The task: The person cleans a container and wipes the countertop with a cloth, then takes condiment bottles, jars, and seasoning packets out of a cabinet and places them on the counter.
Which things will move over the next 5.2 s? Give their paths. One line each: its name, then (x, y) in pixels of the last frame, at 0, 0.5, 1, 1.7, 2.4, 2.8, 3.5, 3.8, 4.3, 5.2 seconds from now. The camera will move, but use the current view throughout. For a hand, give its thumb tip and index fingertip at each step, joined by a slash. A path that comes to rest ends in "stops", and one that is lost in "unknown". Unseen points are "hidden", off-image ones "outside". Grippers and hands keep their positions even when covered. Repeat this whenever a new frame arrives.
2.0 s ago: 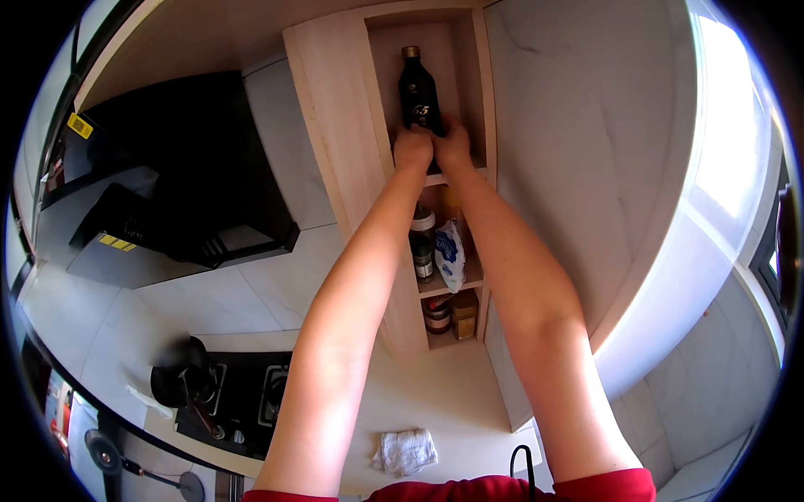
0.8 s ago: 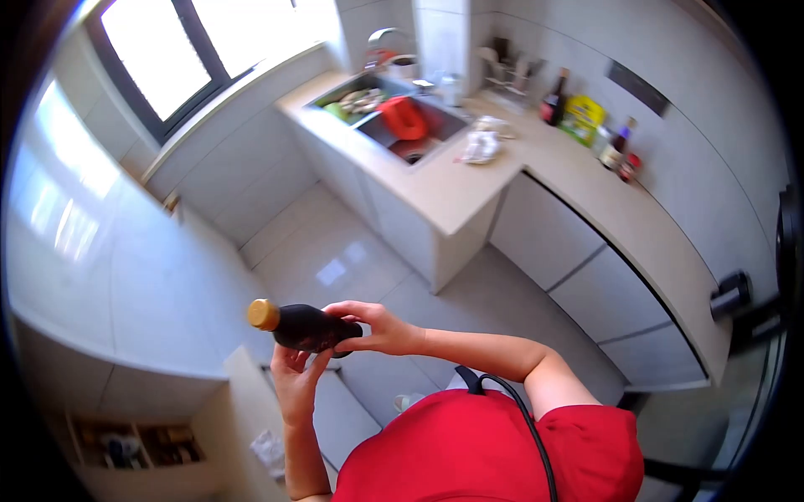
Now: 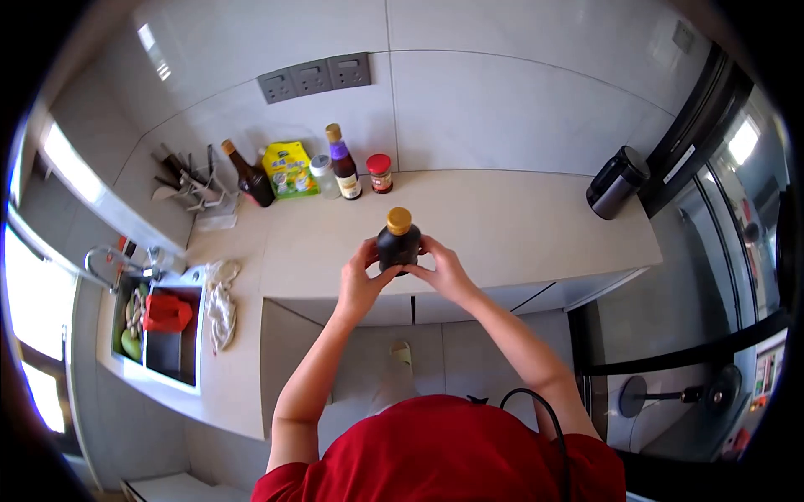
black bottle with gold cap: (398, 243) (405, 169) (410, 160) (415, 160) (425, 163) stops
left hand: (397, 270)/(383, 244) (408, 178)/(399, 159) (412, 167)/(402, 151) (417, 166)/(406, 152) (406, 195)/(393, 181) (274, 349)/(274, 340) outside unknown
right hand: (404, 268)/(410, 236) (409, 179)/(415, 158) (415, 168)/(419, 150) (420, 168)/(422, 152) (447, 175)/(446, 168) (386, 269)/(383, 267) outside outside unknown

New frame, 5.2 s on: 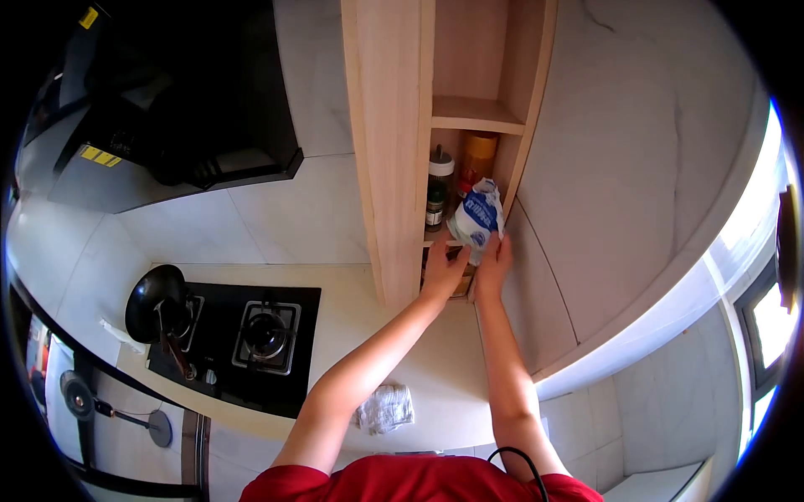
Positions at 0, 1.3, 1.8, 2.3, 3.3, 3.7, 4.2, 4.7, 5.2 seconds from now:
white and blue salt bag: (476, 218) (353, 294) (375, 333) outside hidden hidden hidden hidden hidden
small green-capped spice bottle: (433, 208) (440, 207) (415, 372) outside hidden hidden hidden hidden hidden
left hand: (469, 250)/(452, 233) (347, 325)/(347, 309) (355, 367)/(365, 341) outside unknown
right hand: (494, 235)/(492, 227) (434, 222)/(446, 210) (404, 391)/(416, 360) outside unknown

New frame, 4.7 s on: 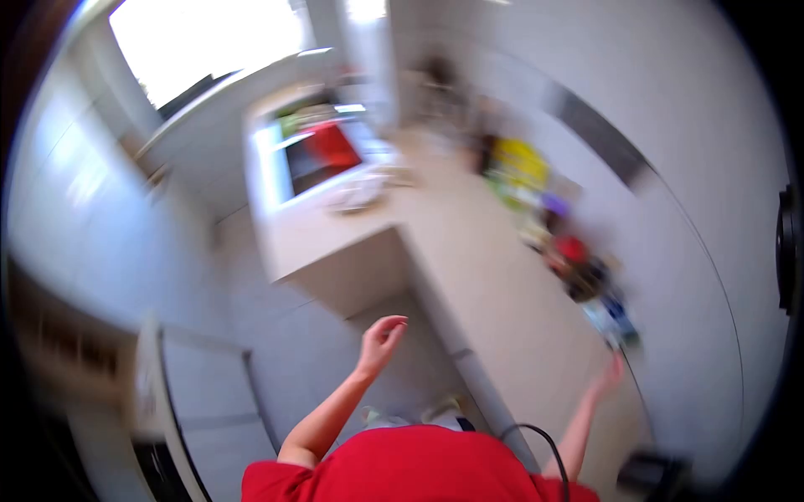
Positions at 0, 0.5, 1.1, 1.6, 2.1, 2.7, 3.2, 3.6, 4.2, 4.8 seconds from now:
left hand: (402, 327)/(404, 319) (193, 424)/(194, 420) (139, 423)/(140, 423) (72, 354)/(67, 360) (58, 343)/(59, 355) (58, 341)/(56, 352) (54, 342)/(47, 344) (57, 346)/(53, 346) (58, 344)/(52, 344) (59, 338)/(59, 350)
right hand: (613, 361)/(616, 354) (264, 329)/(265, 328) (114, 334)/(113, 333) (64, 341)/(60, 332) (61, 343)/(57, 331) (60, 342)/(60, 333) (61, 346)/(60, 331) (63, 346)/(59, 330) (62, 341)/(60, 325) (63, 338)/(60, 322)

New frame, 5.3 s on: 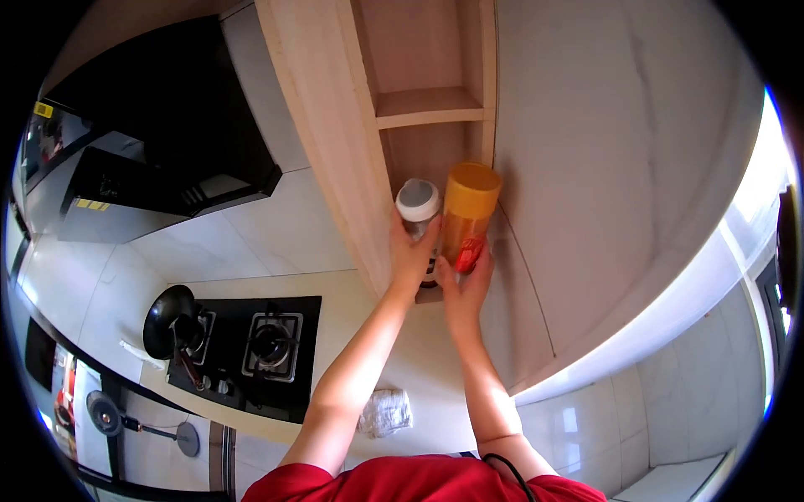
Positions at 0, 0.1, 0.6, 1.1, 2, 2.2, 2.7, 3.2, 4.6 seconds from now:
clear jar with white and grey lid: (417, 211) (400, 226) (407, 350) outside hidden hidden hidden hidden hidden
tall canister with orange lid: (467, 218) (453, 234) (450, 377) outside hidden hidden hidden hidden hidden
left hand: (437, 218)/(416, 200) (417, 239)/(397, 219) (392, 404)/(399, 359) outside unknown
right hand: (442, 260)/(482, 238) (429, 283)/(469, 253) (409, 429)/(456, 400) outside unknown

